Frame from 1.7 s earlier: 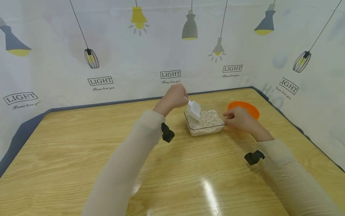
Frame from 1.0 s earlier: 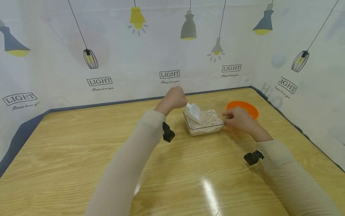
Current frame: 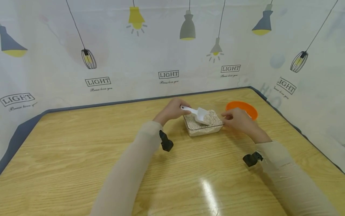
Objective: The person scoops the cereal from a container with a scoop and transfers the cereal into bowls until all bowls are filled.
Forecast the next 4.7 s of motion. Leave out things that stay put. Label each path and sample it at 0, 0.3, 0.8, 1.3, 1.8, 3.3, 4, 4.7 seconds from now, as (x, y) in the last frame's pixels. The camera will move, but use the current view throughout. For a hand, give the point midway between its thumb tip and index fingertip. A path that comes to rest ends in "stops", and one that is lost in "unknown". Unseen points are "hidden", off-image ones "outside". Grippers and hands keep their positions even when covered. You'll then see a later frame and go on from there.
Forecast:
white plastic scoop: (199, 114) (201, 115) (198, 114) (197, 111) (199, 109) (220, 102) (228, 103) (231, 103)
left hand: (191, 111) (193, 112) (188, 111) (186, 109) (188, 107) (208, 101) (216, 103) (222, 101)
right hand: (220, 118) (219, 118) (220, 118) (220, 117) (233, 111) (251, 110) stops

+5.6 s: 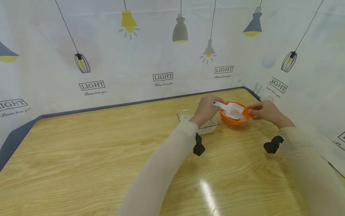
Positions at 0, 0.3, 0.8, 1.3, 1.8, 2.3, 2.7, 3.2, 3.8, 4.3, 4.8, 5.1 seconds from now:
white plastic scoop: (231, 109) (228, 107) (227, 108) (226, 107) (223, 101) (208, 99) (193, 103) (190, 110) (187, 114) (193, 117) (196, 118) (197, 118)
left hand: (221, 106) (219, 104) (216, 103) (215, 103) (211, 100) (195, 100) (182, 102) (178, 106) (179, 108) (184, 112) (187, 115) (189, 114)
right hand: (244, 110) (244, 110) (244, 110) (244, 110) (244, 110) (245, 109) (227, 110) (215, 117) stops

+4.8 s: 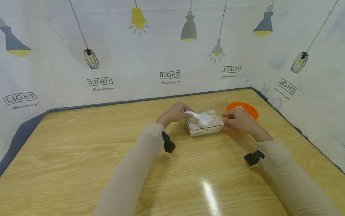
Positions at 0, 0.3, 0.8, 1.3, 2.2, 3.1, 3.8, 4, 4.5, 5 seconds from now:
white plastic scoop: (202, 118) (204, 117) (202, 118) (201, 115) (205, 104) (221, 103) (225, 102) stops
left hand: (193, 114) (195, 113) (193, 113) (189, 111) (192, 102) (208, 101) (214, 100) (216, 100) stops
right hand: (220, 117) (220, 118) (220, 117) (220, 117) (246, 102) (251, 112) stops

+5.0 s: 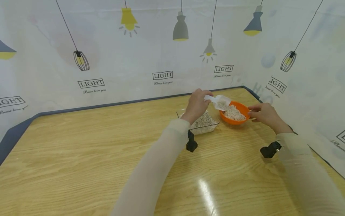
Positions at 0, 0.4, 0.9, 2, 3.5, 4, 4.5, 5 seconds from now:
white plastic scoop: (219, 101) (220, 102) (219, 101) (196, 101) (194, 114) stops
left hand: (211, 99) (211, 99) (210, 98) (184, 99) (185, 109) (188, 112) (188, 112) (184, 110)
right hand: (244, 111) (244, 111) (244, 111) (226, 110) (213, 116) stops

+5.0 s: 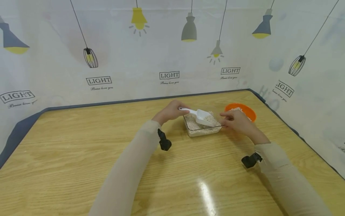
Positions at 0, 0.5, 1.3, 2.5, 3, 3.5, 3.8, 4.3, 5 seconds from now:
white plastic scoop: (201, 116) (200, 111) (213, 103) (233, 108) (237, 108) (239, 108) (239, 109) (234, 110) (231, 108)
left hand: (190, 111) (189, 107) (201, 101) (222, 106) (230, 106) (232, 107) (230, 107) (223, 106) (220, 103)
right hand: (219, 118) (223, 116) (251, 108) (251, 112) stops

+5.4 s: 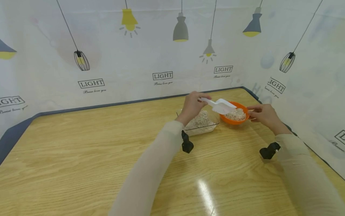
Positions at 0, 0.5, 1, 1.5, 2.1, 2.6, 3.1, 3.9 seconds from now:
white plastic scoop: (220, 106) (220, 105) (210, 100) (194, 105) (185, 108) (186, 114) (189, 117) (196, 117)
left hand: (209, 102) (209, 101) (198, 99) (182, 102) (174, 104) (177, 106) (180, 110) (187, 113)
right hand: (243, 110) (243, 110) (244, 110) (231, 110) (213, 117) stops

